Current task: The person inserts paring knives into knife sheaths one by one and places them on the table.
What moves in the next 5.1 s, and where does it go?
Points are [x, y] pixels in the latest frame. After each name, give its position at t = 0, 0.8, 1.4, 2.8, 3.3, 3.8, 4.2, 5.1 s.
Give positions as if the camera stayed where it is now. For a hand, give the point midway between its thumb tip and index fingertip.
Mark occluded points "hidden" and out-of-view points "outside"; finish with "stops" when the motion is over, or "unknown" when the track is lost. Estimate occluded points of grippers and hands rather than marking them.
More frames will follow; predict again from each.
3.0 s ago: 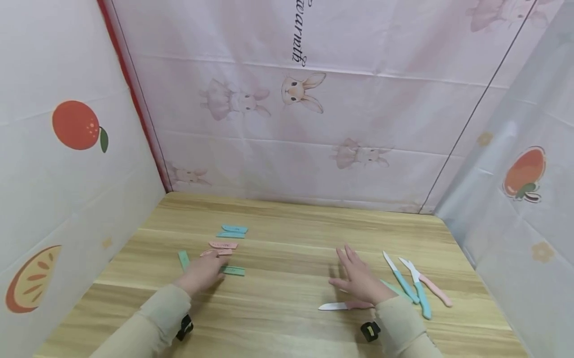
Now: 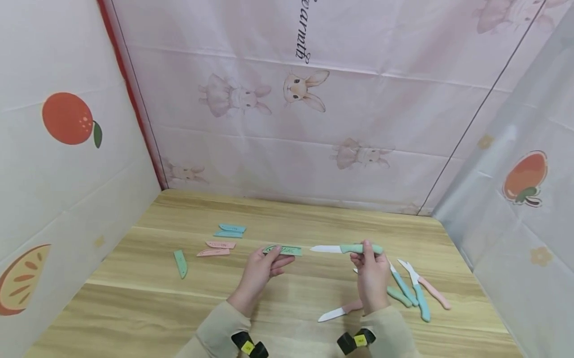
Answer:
green knife sheath: [283, 251] [284, 253] [287, 256] [288, 259] stops
green-handled paring knife: [345, 249] [332, 252] [328, 257] [324, 261] [321, 263] stops
left hand: [279, 246] [281, 249] [283, 252] [286, 255] stops
right hand: [359, 241] [346, 245] [341, 251] [337, 256] [334, 257] [333, 258] stops

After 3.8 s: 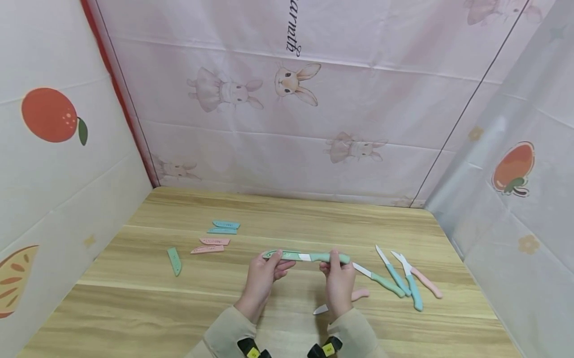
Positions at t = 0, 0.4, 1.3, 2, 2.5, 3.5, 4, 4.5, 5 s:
green knife sheath: [282, 256] [282, 257] [284, 258] [285, 259] [286, 260] [288, 226] [286, 234] stops
green-handled paring knife: [314, 258] [314, 258] [312, 259] [312, 260] [311, 262] [308, 227] [304, 235] stops
left hand: [280, 251] [280, 252] [282, 254] [284, 255] [286, 256] [269, 227] [270, 241] [270, 244] [260, 241]
right hand: [327, 252] [327, 252] [325, 255] [324, 255] [324, 256] [330, 233] [323, 240] [319, 244] [326, 243]

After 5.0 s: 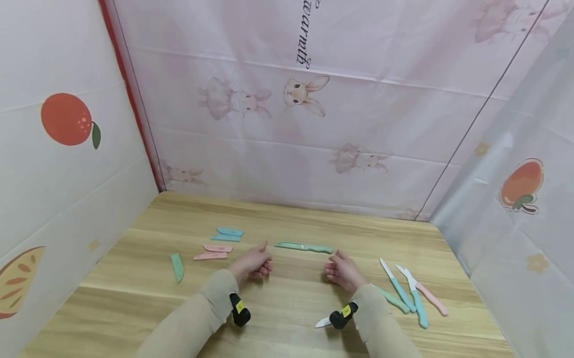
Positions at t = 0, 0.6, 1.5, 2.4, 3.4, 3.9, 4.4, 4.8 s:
green knife sheath: [178, 266] [175, 263] [171, 258] [239, 258] [275, 265] stops
green-handled paring knife: [385, 294] [385, 294] [380, 291] [368, 277] [336, 264] [330, 264] [324, 268] [321, 268]
left hand: [264, 249] [194, 256] [166, 268] [234, 255] [269, 259] [274, 261] stops
right hand: [329, 254] [356, 256] [379, 296] [368, 277] [347, 257] [340, 257] [335, 263] [332, 264]

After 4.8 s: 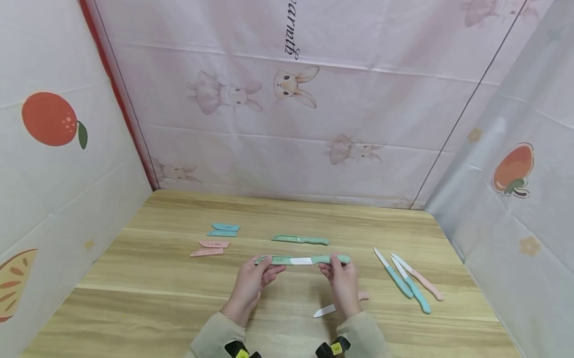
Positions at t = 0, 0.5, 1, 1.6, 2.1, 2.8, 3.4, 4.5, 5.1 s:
green knife sheath: [273, 261] [274, 261] [276, 261] [277, 261] [278, 261] [280, 262] [283, 264] [287, 246] [286, 246]
green-handled paring knife: [316, 260] [314, 260] [312, 260] [309, 262] [310, 263] [309, 264] [309, 265] [309, 248] [306, 248]
left hand: [269, 256] [270, 256] [272, 256] [274, 257] [276, 256] [277, 257] [280, 259] [269, 245] [270, 243]

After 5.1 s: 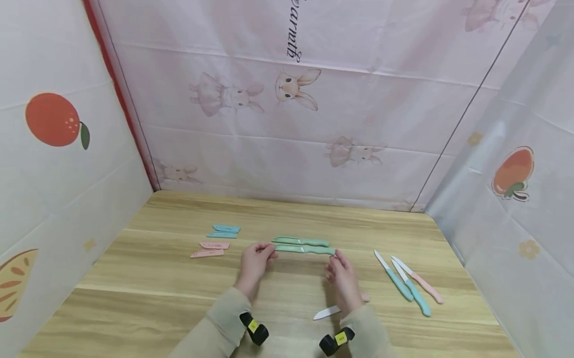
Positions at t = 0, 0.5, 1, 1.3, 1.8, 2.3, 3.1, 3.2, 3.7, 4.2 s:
blue knife sheath: [227, 229] [227, 229] [227, 229] [227, 229] [227, 229] [228, 227] [212, 223] [209, 221] [206, 208] [246, 248]
left hand: [270, 245] [270, 247] [270, 247] [270, 246] [228, 230] [218, 230] [200, 232] [197, 230] [200, 217] [240, 246]
right hand: [330, 253] [322, 252] [321, 252] [322, 252] [342, 256] [359, 257] [391, 275] [390, 277] [391, 280] [387, 283]

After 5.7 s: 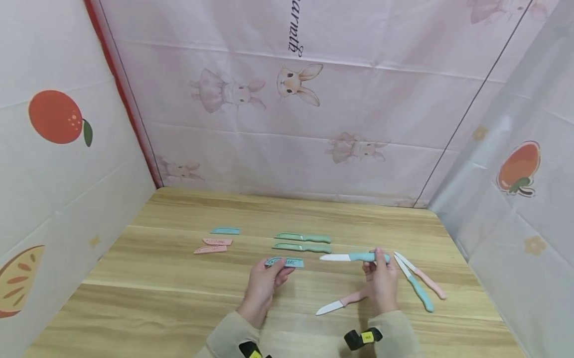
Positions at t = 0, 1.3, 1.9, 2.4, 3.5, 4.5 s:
blue-handled paring knife: [354, 258] [331, 263] [328, 264] [325, 264] [319, 265] [318, 265]
right hand: [371, 248] [345, 254] [342, 257] [339, 258] [334, 259] [333, 260]

